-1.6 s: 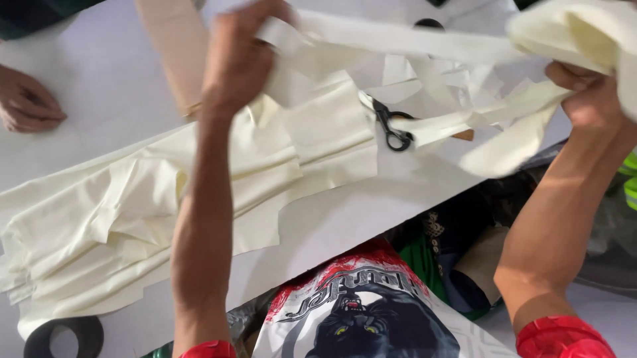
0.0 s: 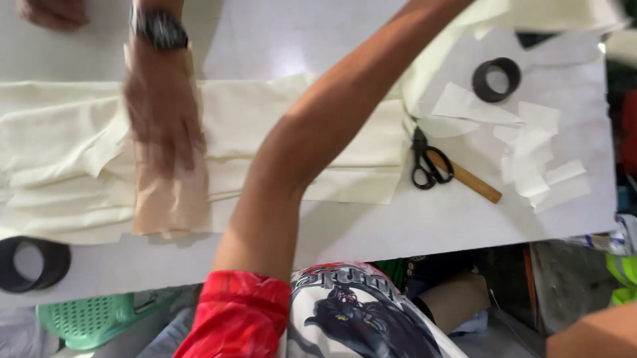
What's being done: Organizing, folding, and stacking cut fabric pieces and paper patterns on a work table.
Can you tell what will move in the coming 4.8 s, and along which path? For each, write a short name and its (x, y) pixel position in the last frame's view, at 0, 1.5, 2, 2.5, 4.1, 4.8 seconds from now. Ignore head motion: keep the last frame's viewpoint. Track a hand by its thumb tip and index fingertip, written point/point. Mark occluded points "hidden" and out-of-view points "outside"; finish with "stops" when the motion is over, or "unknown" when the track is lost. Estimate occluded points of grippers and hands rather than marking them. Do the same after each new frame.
bundle of cream cut fabric pieces: (204, 154) (204, 154) (204, 154) (204, 154) (204, 154) (289, 164)
long cream fabric strip: hidden (519, 157) hidden hidden (520, 237) (366, 180)

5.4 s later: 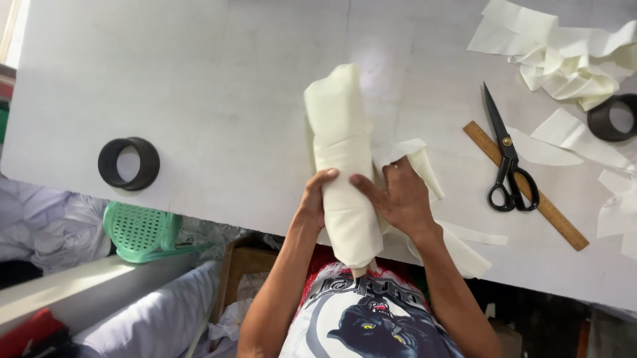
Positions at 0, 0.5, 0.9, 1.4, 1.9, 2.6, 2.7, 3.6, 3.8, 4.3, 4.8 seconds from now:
bundle of cream cut fabric pieces: (344, 167) (183, 214) (75, 273) (187, 137) (233, 127) (256, 181) (259, 201) (266, 190) (277, 194) (281, 192) (276, 195)
long cream fabric strip: (423, 174) (374, 157) (161, 107) (276, 140) (294, 160) hidden hidden (310, 178) (298, 168) (296, 166) (292, 159)
left hand: (342, 168)/(354, 162) (161, 237)/(201, 194) (68, 302)/(94, 245) (208, 158)/(210, 141) (263, 150)/(235, 114) (268, 192)/(272, 158) (271, 208)/(270, 175) (317, 231)/(299, 163) (284, 171)/(286, 152) (271, 176)/(282, 151) (280, 137)/(284, 133)
right hand: (352, 171)/(390, 188) (347, 125)/(323, 92) (229, 120)/(144, 70) (314, 171)/(308, 134) (341, 190)/(352, 192) unknown

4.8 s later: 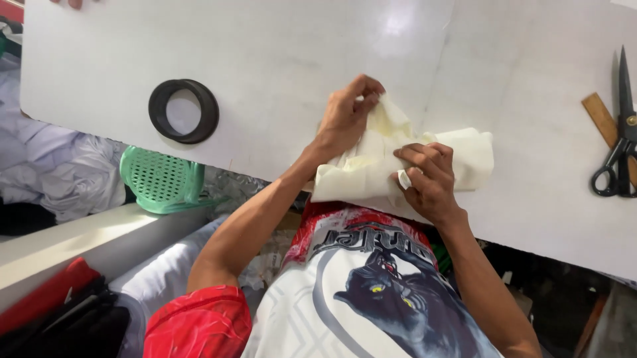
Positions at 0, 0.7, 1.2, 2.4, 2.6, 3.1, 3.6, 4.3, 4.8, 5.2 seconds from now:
bundle of cream cut fabric pieces: (400, 167) (412, 162) (411, 163) (362, 159) (367, 162) (375, 160) (369, 156) (369, 128) (404, 147) (407, 170)
long cream fabric strip: (390, 121) (384, 135) (391, 145) (375, 160) (379, 161) (385, 158) (374, 160) (406, 127) (416, 167) (433, 161)
left hand: (373, 93)/(380, 89) (406, 100)/(381, 99) (389, 144)/(382, 127) (373, 176)/(373, 166) (378, 178)/(373, 149) (375, 154)/(366, 183) (369, 177)/(353, 147) (388, 171)/(373, 165) (398, 187)/(380, 195) (437, 157)/(452, 130)
right hand: (391, 175)/(405, 176) (398, 191)/(411, 197) (396, 191)/(411, 199) (373, 134)/(392, 156) (366, 117)/(391, 147) (392, 166)/(400, 155) (396, 139)/(407, 158) (425, 119)/(430, 138) (454, 117)/(450, 150) (442, 172)/(447, 159)

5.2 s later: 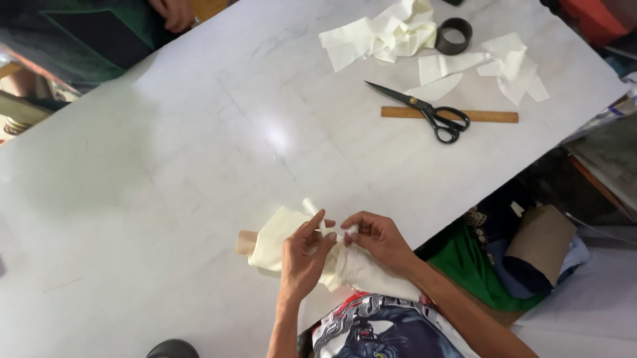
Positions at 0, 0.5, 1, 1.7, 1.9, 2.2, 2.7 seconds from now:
bundle of cream cut fabric pieces: (328, 259) (342, 259) (336, 253) (340, 260) (343, 263) (339, 260) (350, 255)
long cream fabric strip: (336, 237) (337, 242) (338, 253) (340, 253) (346, 254) (344, 251) (377, 222)
left hand: (333, 236)/(326, 211) (335, 248)/(325, 243) (333, 262)/(316, 260) (350, 255)/(331, 265) (345, 262)/(324, 274) (338, 271)/(316, 278) (326, 237)/(320, 249)
right hand: (351, 235)/(344, 227) (339, 237)/(342, 235) (329, 241)/(333, 248) (332, 242)/(335, 253) (331, 228)/(349, 239) (345, 202)/(366, 213) (336, 289)/(331, 224)

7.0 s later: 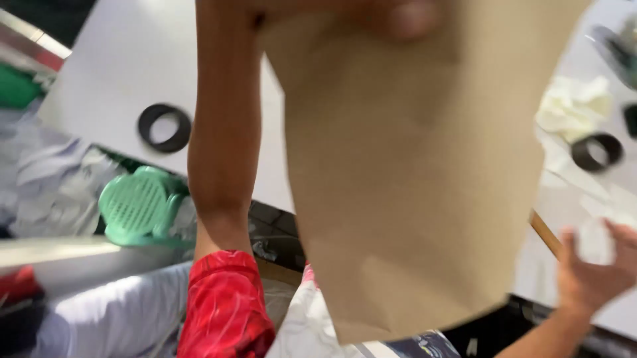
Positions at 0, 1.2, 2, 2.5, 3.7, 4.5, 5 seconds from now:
large brown paper sheet: (408, 164) (330, 99) (294, 74) (313, 82) (318, 64) (324, 73) (282, 70)
left hand: (300, 43)/(294, 32) (353, 129)/(357, 130) (311, 167)/(323, 132) (396, 208)/(403, 173) (343, 87)/(346, 73) (214, 33)/(200, 10) (45, 50)/(49, 44)
right hand: (573, 233)/(589, 245) (503, 192)/(537, 185) (506, 187)/(537, 181) (506, 183)/(535, 179) (508, 188)/(540, 181) (378, 181)/(390, 150) (438, 184)/(446, 170)

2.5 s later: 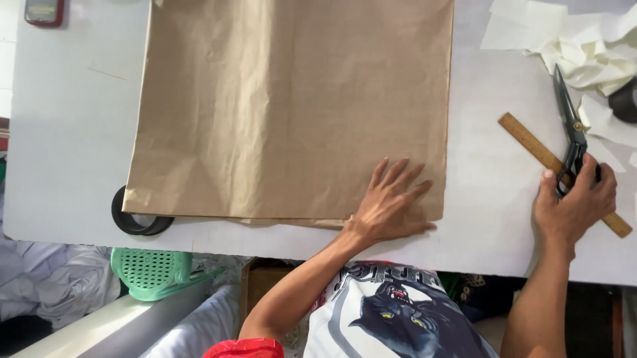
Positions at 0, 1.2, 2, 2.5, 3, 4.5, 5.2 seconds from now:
large brown paper sheet: (294, 109) (301, 115) (309, 116) (256, 113) (261, 119) (266, 138) (248, 129)
left hand: (429, 230)/(427, 187) (341, 135)/(337, 112) (161, 128)/(132, 112) outside (80, 194)/(77, 196) (26, 221)/(19, 227) (146, 220)/(82, 237)
right hand: (551, 171)/(585, 157) (551, 171)/(590, 157) (401, 203)/(405, 166) (469, 187)/(474, 169) (456, 224)/(477, 200) unknown

